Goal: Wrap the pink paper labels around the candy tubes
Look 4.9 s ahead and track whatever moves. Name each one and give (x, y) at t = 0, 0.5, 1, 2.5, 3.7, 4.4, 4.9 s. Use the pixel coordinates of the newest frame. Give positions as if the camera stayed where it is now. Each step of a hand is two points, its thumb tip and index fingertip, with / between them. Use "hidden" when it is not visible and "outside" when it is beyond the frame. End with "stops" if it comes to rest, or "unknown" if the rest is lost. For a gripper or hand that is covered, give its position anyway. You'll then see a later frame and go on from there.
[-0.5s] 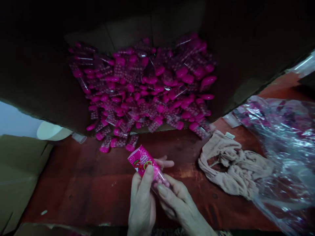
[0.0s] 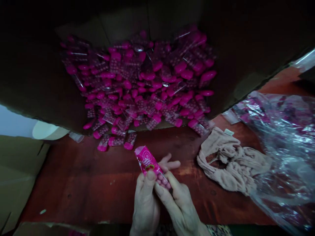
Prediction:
clear candy tube with pink cap: (159, 177) (158, 172) (155, 177) (150, 178) (150, 172) (151, 177) (149, 176)
pink printed label sleeve: (147, 162) (147, 155) (144, 160) (138, 174) (139, 155) (142, 158) (139, 160)
left hand: (150, 168)/(169, 167) (147, 168)/(163, 163) (142, 167)/(160, 163) (135, 162)/(139, 164) (141, 163)/(150, 159) (141, 164)/(155, 162) (138, 170)/(153, 168)
right hand: (158, 184)/(153, 179) (155, 177)/(153, 179) (154, 181)/(152, 182) (159, 176)/(148, 169) (153, 173)/(148, 173) (157, 182)/(150, 171) (153, 188)/(149, 173)

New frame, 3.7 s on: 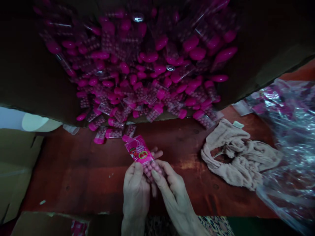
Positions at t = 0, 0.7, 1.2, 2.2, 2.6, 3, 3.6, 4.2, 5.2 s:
pink printed label sleeve: (138, 150) (141, 153) (138, 155) (140, 154) (146, 152) (139, 153) (143, 150) (143, 150) (140, 151)
left hand: (141, 159)/(150, 154) (140, 161)/(157, 157) (137, 166)/(154, 164) (147, 161)/(154, 161) (145, 160)/(156, 155) (142, 155)/(152, 158) (132, 159)/(145, 153) (140, 161)/(149, 155) (143, 157)/(150, 153)
right hand: (154, 170)/(148, 169) (158, 179)/(151, 167) (153, 186)/(150, 169) (152, 176)/(148, 175) (158, 174)/(152, 171) (152, 176)/(148, 171) (154, 165)/(143, 171) (154, 169)/(146, 168) (147, 172)/(147, 177)

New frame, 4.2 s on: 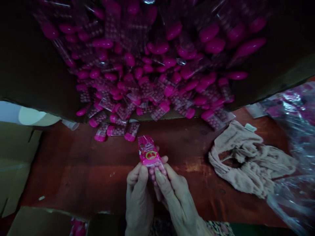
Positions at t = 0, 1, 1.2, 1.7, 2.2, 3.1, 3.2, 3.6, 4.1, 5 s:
clear candy tube with pink cap: (156, 170) (155, 169) (157, 172) (155, 178) (158, 180) (156, 189) (157, 195) (125, 190) (173, 215) hidden
pink printed label sleeve: (149, 152) (145, 152) (147, 156) (147, 158) (148, 168) (144, 181) (148, 187) (116, 187) (164, 207) hidden
left hand: (145, 164)/(154, 157) (148, 159)/(155, 156) (152, 163)/(164, 163) (147, 165)/(162, 165) (155, 176)/(162, 170) (147, 179)/(145, 172) (149, 182)/(147, 173) (120, 182)/(115, 185) (159, 204)/(153, 192) unknown
right hand: (161, 175)/(150, 172) (153, 176)/(152, 182) (155, 180)/(150, 172) (154, 189)/(146, 172) (157, 184)/(147, 183) (170, 200)/(164, 174) (166, 203)/(158, 180) (169, 222)/(159, 201) (168, 233)/(171, 214) (187, 231)/(176, 221)

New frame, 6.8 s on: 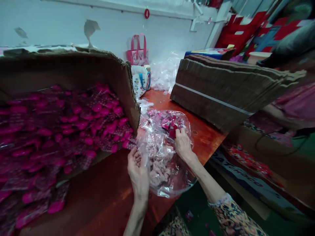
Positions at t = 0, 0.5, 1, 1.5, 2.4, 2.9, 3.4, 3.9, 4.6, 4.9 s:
clear plastic bag of pink labels: (165, 146) (174, 134) (174, 133) (174, 133) (174, 133) (178, 132) (176, 132) (174, 132) (177, 133) (177, 133)
stack of pink labels: (174, 131) (194, 129) (174, 166) (124, 198) (154, 211) (132, 194) (125, 191) (129, 191) (131, 189) (130, 188)
crumpled beige cloth: (157, 164) (157, 164) (153, 146) stops
left hand: (145, 154)/(138, 148) (183, 158)/(180, 145) (159, 147)/(158, 146) (141, 185)/(144, 179) (161, 210)/(163, 202) (142, 185)/(143, 181) (138, 186)/(138, 178) (141, 186)/(141, 177) (146, 190)/(145, 178) (147, 191)/(145, 178)
right hand: (171, 134)/(172, 130) (193, 131)/(191, 132) (176, 162)/(172, 156) (146, 187)/(139, 187) (172, 161)/(171, 169) (179, 124)/(180, 120) unknown

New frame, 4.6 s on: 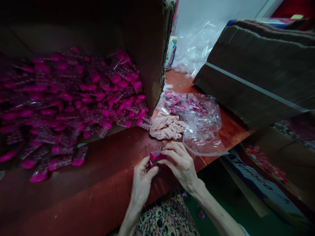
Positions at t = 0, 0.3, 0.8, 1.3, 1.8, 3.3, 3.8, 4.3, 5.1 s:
stack of pink labels: (157, 159) (156, 158) (157, 158) (157, 155) (162, 148) stops
pink printed label sleeve: hidden hidden (161, 168) (177, 166) (217, 210) hidden (135, 160) (140, 155) (146, 156)
left hand: (160, 166)/(159, 155) (161, 166)/(160, 155) (159, 160)/(159, 157) (157, 153)/(156, 152) (149, 151)/(147, 146) unknown
right hand: (161, 157)/(160, 154) (163, 157)/(159, 158) (166, 156)/(162, 154) (184, 161)/(183, 162) (197, 172)/(199, 178) unknown

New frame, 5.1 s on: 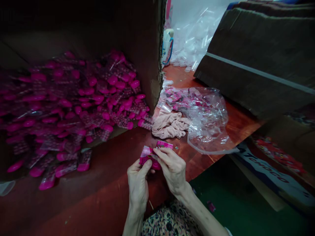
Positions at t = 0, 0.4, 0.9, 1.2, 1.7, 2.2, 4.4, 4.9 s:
pink printed label sleeve: (149, 158) (146, 158) (145, 156) (146, 156) (145, 155) (141, 161) hidden (137, 164)
left hand: (152, 160)/(151, 157) (149, 159)/(148, 156) (148, 159)/(147, 156) (148, 158)/(147, 157) (145, 158)/(144, 157) (141, 165)/(140, 163) unknown
right hand: (158, 155)/(153, 151) (157, 158)/(152, 151) (155, 159)/(150, 150) (155, 158)/(150, 151) (152, 159)/(148, 160) (150, 160)/(145, 162) (131, 159)/(128, 165) (136, 143)/(142, 158)

